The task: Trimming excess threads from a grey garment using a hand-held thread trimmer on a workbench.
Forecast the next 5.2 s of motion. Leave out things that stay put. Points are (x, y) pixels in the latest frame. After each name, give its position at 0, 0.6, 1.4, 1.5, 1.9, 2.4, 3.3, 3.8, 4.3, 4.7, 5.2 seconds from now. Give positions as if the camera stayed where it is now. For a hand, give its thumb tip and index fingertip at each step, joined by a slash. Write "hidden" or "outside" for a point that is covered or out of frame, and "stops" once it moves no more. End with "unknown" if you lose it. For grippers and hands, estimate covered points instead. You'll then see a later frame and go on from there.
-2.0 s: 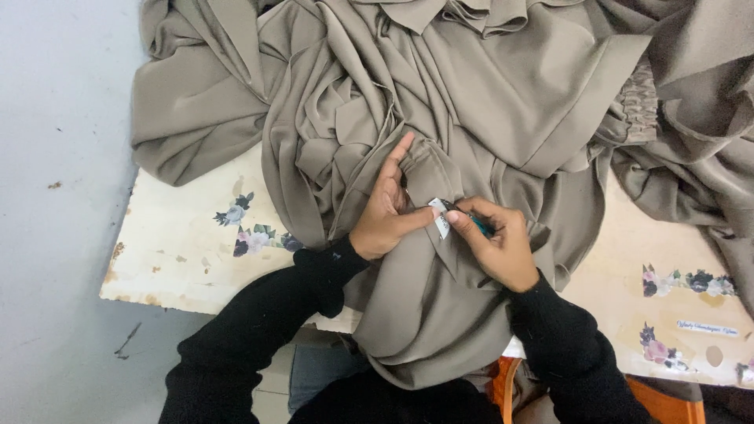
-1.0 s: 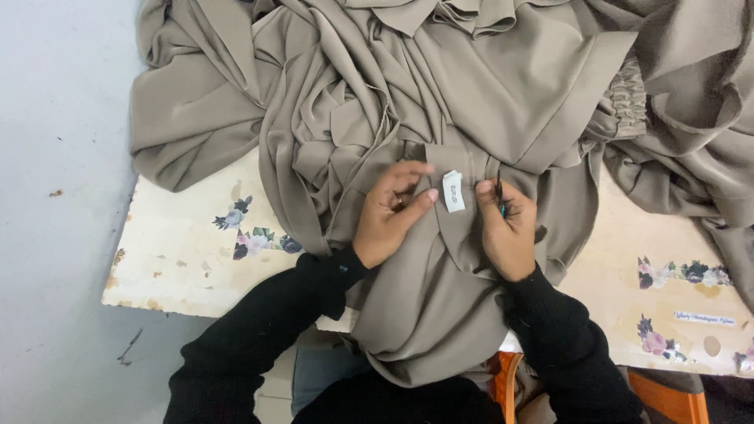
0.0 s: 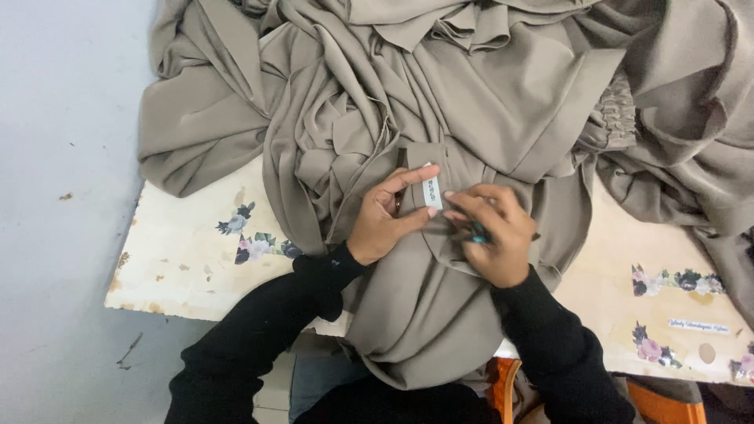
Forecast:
teal-handled thread trimmer: (478, 233) (463, 231) (461, 218) (463, 219) (473, 221) (525, 213) (474, 222) (465, 219) (473, 223) stops
left hand: (438, 213)/(434, 166) (439, 211)/(435, 173) (430, 205)/(433, 167) (432, 207)/(436, 169) (435, 210)/(438, 171) (444, 222)/(448, 180) (439, 215)/(435, 171) (426, 203)/(421, 160) (432, 208)/(429, 163) (431, 208)/(426, 162) (429, 207)/(420, 160)
right hand: (464, 208)/(456, 205) (446, 205)/(447, 206) (450, 220)/(456, 209) (451, 223)/(456, 210) (455, 222)/(458, 210) (508, 198)/(500, 190) (449, 217)/(457, 210) (447, 221)/(459, 209) (452, 222)/(454, 214) (450, 221)/(453, 219) (450, 216)/(449, 220)

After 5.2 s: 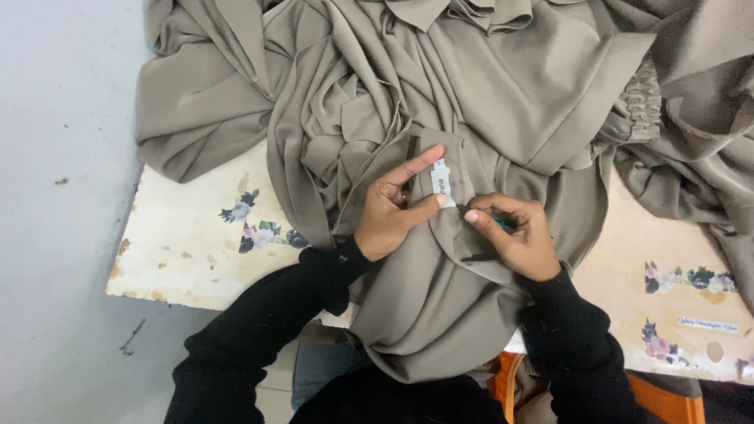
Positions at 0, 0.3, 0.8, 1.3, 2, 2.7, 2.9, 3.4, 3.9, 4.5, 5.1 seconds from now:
teal-handled thread trimmer: (489, 216) (486, 215) (508, 218) (521, 198) (476, 206) (585, 201) (532, 221) (512, 230) (525, 224) (478, 222) (532, 201)
left hand: (445, 200)/(437, 150) (444, 199)/(437, 148) (450, 202)/(445, 150) (464, 219)/(467, 187) (451, 193)/(447, 167) (441, 184)/(444, 178) (454, 199)/(449, 156) (449, 206)/(437, 139) (434, 199)/(427, 132) (434, 201)/(427, 131) (444, 219)/(458, 153)
right hand: (466, 210)/(465, 214) (465, 209)/(466, 212) (467, 219)/(485, 201) (512, 189)/(511, 173) (460, 201)/(469, 195) (557, 170)/(549, 178) (507, 194)/(503, 200) (487, 216)/(488, 213) (490, 200)/(489, 196) (456, 218)/(464, 206) (497, 194)/(503, 199)

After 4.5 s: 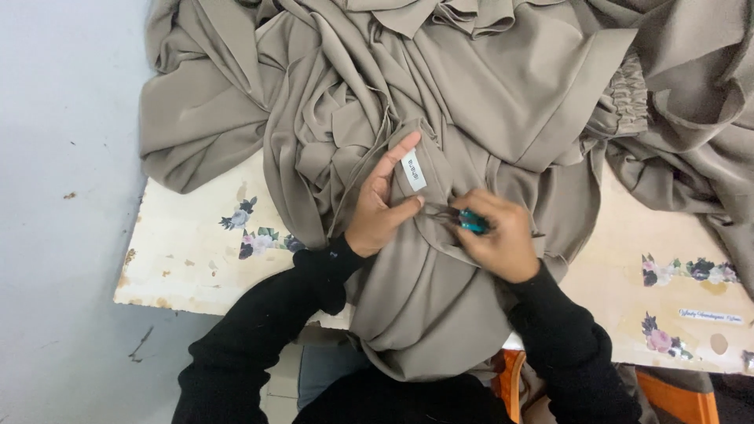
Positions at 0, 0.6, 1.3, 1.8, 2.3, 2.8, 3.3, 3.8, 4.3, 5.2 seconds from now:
teal-handled thread trimmer: (468, 219) (519, 196) (545, 212) (564, 224) (528, 207) (518, 199) (523, 217) (502, 236) (578, 172) (527, 188)
grey garment with elastic waistband and white label: (430, 266) (434, 271) (433, 269) (433, 266) (395, 235) (399, 258) (397, 259) (402, 262) (431, 247) (430, 251)
left hand: (422, 200)/(412, 133) (433, 217)/(443, 152) (418, 212)/(437, 152) (412, 195)/(414, 130) (330, 142)/(272, 94) (315, 265)/(307, 236) (458, 202)/(503, 155) (456, 138)/(461, 130) (399, 171)/(405, 170) (434, 203)/(432, 177)
right hand: (446, 216)/(453, 204) (485, 191)/(491, 196) unknown

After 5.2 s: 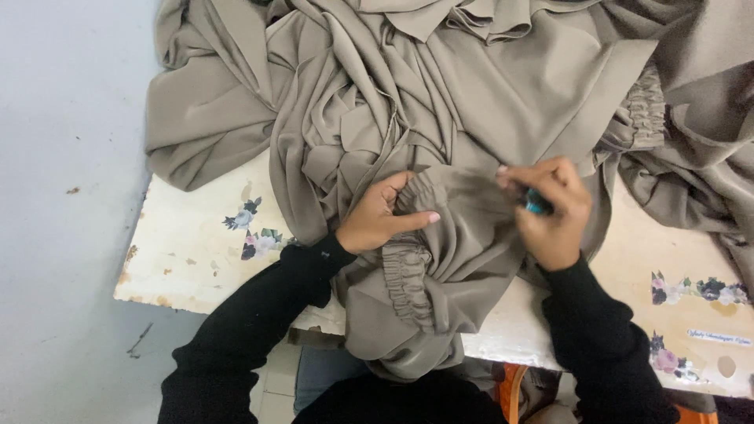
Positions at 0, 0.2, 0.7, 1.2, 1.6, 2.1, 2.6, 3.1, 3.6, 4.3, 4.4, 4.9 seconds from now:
teal-handled thread trimmer: (535, 203) (474, 238) (482, 222) (472, 217) (486, 207) (520, 201) (552, 196) (500, 243) (490, 254) (472, 224) stops
left hand: (438, 215)/(438, 187) (442, 220)/(442, 195) (439, 219)/(438, 195) (436, 226)/(441, 195) (426, 243)/(440, 208) (401, 212)/(395, 217) (401, 184)/(409, 196) (426, 200)/(447, 193) (424, 205)/(437, 176) (418, 205)/(426, 178) stops
right hand: (504, 184)/(503, 176) (465, 214)/(451, 203) (464, 222)/(473, 206) (461, 216)/(467, 209) (459, 203)/(467, 195) (506, 206)/(508, 229) (519, 180)/(532, 167) (475, 230)/(467, 207) (452, 260)/(458, 253) (462, 225)/(477, 221) (460, 229)/(474, 223) (456, 230)/(474, 226)

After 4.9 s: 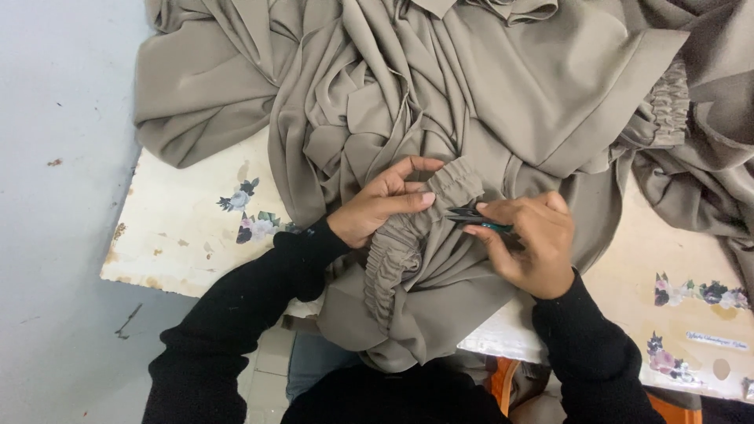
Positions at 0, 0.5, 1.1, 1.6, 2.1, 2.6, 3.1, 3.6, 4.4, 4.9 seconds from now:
teal-handled thread trimmer: (481, 220) (477, 223) (487, 254) (625, 192) (506, 216) (481, 231) (489, 211) (472, 217) (567, 217) (591, 192)
grey garment with elastic waistband and white label: (424, 264) (424, 264) (423, 264) (427, 262) (424, 261) (423, 263) (424, 262) (423, 263) (427, 266) (454, 257)
left hand: (426, 196)/(436, 169) (428, 198)/(440, 171) (430, 201)/(446, 169) (426, 195)/(442, 152) (426, 213)/(437, 143) (428, 212)/(439, 145) (421, 222)/(435, 137) (423, 231)/(437, 145) (422, 243)/(439, 146) (449, 244)/(454, 219)
right hand: (467, 223)/(486, 220) (462, 223)/(479, 221) (464, 246)/(446, 238) (618, 181)/(612, 163) (486, 223)/(478, 211) (447, 229)/(454, 223) (481, 214)/(489, 197) (470, 217)/(471, 207) (519, 204)/(537, 168) (566, 151)/(581, 158)

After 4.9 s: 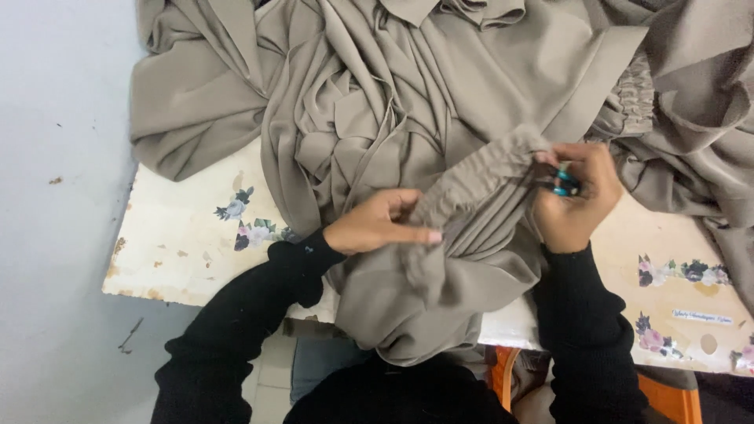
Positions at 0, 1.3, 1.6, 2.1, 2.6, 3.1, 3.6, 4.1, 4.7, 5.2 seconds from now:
teal-handled thread trimmer: (564, 183) (511, 208) (464, 191) (461, 194) (462, 190) (463, 189) (473, 217) (484, 224) (472, 190) (465, 197)
grey garment with elastic waistband and white label: (442, 252) (418, 252) (416, 252) (419, 253) (418, 255) stops
left hand: (435, 238)/(440, 216) (417, 198)/(406, 177) (418, 196)/(406, 175) (421, 201)/(408, 177) (419, 204)/(409, 188) (417, 205)/(409, 184) (420, 207)/(416, 183) (420, 213)/(420, 179) (423, 209)/(411, 184) (424, 211)/(409, 190)
right hand: (539, 146)/(552, 151) (461, 211)/(468, 191) (453, 198)/(461, 181) (449, 196)/(453, 188) (450, 192)/(455, 183) (448, 190)/(452, 182) (457, 204)/(448, 209) (449, 204)/(447, 207) (458, 196)/(468, 180) (452, 201)/(456, 189)

